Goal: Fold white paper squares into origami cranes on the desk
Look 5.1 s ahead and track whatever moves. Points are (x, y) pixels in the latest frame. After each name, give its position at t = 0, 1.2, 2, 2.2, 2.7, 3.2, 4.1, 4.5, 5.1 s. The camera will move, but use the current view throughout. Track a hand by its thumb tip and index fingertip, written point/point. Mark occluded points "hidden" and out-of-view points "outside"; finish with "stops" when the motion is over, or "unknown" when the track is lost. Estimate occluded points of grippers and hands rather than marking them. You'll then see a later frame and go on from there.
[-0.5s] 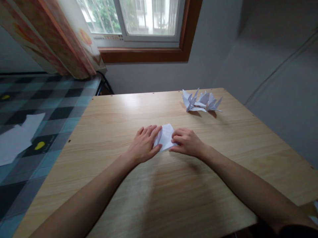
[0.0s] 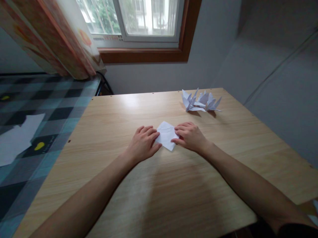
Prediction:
partly folded white origami paper: (167, 136) (166, 135) (164, 133) (164, 133) (164, 133) (164, 138) (160, 139) (160, 141) (162, 137)
left hand: (160, 144)/(160, 137) (158, 144)/(156, 145) (154, 139)/(158, 128) (157, 142)/(164, 136) (153, 144)/(159, 137) (158, 143)/(157, 142) (154, 135)/(155, 135) (156, 133)/(154, 137) (159, 138)/(157, 135)
right hand: (171, 142)/(176, 137) (171, 140)/(168, 137) (164, 145)/(166, 143) (166, 145)/(167, 144) (168, 146)/(169, 143) (168, 150)/(171, 148) (165, 156)/(159, 150) (169, 148)/(162, 145) (169, 140)/(168, 142)

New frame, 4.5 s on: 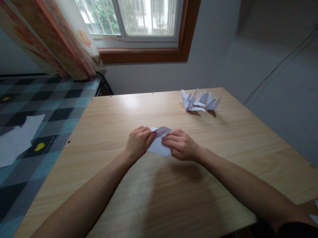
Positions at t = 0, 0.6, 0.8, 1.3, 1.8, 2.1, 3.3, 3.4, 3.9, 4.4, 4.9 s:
partly folded white origami paper: (160, 141) (162, 137) (163, 136) (167, 134) (166, 130) (167, 129) (166, 144) stops
left hand: (156, 133)/(153, 138) (158, 138)/(157, 135) (163, 144)/(159, 145) (162, 141)/(160, 143) (160, 140)/(166, 136) (161, 140)/(164, 140) (159, 137)/(156, 142) (159, 135)/(157, 142) (165, 149)/(160, 142) (167, 155)/(161, 136) (166, 154)/(162, 129)
right hand: (169, 148)/(162, 145) (169, 141)/(168, 142) (167, 143)/(167, 144) (178, 136)/(175, 138) (174, 130)/(170, 127) (174, 128)/(174, 125) (172, 134)/(168, 125) (171, 133)/(167, 125) (165, 153)/(164, 139) (166, 143)/(167, 128) (170, 137)/(169, 128)

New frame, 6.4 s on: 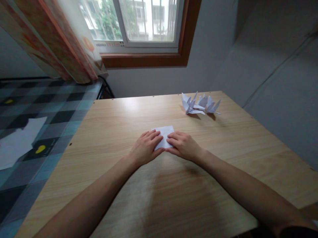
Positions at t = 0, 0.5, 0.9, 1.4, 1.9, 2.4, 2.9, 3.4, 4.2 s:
left hand: (164, 149)/(163, 141) (160, 142)/(157, 143) (158, 140)/(160, 138) (158, 143)/(160, 139) (159, 144)/(162, 138) (160, 144)/(164, 140) (164, 150)/(164, 138) (165, 151)/(162, 134) (154, 142)/(161, 138)
right hand: (165, 150)/(168, 145) (170, 142)/(172, 144) (171, 142)/(168, 143) (166, 160)/(159, 160) (176, 138)/(171, 128) (170, 139)/(168, 140) (165, 151)/(165, 154) (172, 142)/(167, 132) (176, 139)/(174, 140)

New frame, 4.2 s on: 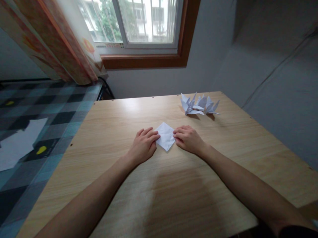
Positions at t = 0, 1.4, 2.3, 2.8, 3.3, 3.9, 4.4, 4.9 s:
left hand: (154, 142)/(160, 138) (150, 142)/(153, 142) (157, 146)/(161, 145) (156, 144)/(159, 140) (157, 142)/(157, 142) (156, 135)/(154, 136) (155, 133)/(149, 141) (162, 145)/(163, 144)
right hand: (175, 139)/(174, 140) (175, 140)/(174, 142) (165, 147)/(161, 146) (169, 150)/(168, 146) (173, 147)/(168, 146) (170, 152)/(164, 151) (165, 152)/(160, 146) (169, 146)/(164, 143)

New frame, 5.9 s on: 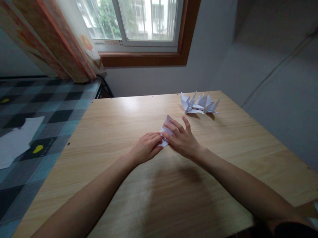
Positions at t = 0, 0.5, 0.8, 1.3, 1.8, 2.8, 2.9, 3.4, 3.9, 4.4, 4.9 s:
partly folded white origami paper: (166, 133) (168, 134) (167, 133) (165, 144) stops
left hand: (163, 146)/(163, 146) (162, 148)/(167, 146) (164, 150)/(168, 145) (160, 139)/(160, 141) (156, 137)/(157, 139) (167, 157)/(164, 144) (167, 153)/(164, 143) (161, 145)/(163, 138) (160, 144)/(161, 134) (158, 143)/(164, 139) (157, 144)/(162, 141)
right hand: (168, 138)/(162, 136) (170, 135)/(168, 126) (173, 129)/(170, 129) (168, 136)/(165, 135) (168, 139)/(167, 138) (161, 166)/(163, 137) (162, 166)/(164, 139) (172, 178)/(166, 168) (170, 177)/(170, 173) (170, 149)/(168, 149) (171, 137)/(169, 140)

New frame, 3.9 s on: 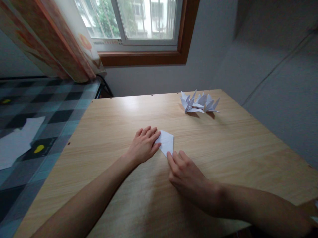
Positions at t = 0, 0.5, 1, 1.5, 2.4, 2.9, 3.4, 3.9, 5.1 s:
partly folded white origami paper: (166, 143) (165, 144) (166, 144) (165, 141) (162, 139) (167, 138) (165, 142) (165, 141) (161, 137)
left hand: (160, 143)/(161, 134) (158, 143)/(163, 139) (157, 144)/(162, 140) (157, 139)/(160, 137) (156, 135)/(157, 134) (149, 133)/(154, 131) (159, 141)/(155, 142) (158, 140)/(156, 136) (155, 138)/(156, 135)
right hand: (170, 176)/(170, 172) (170, 148)/(168, 149) (171, 136)/(169, 139) (169, 135)/(171, 133) (170, 132)/(172, 131) (176, 132)/(171, 134) (170, 138)/(167, 136) (172, 137)/(171, 134) (166, 148)/(164, 139)

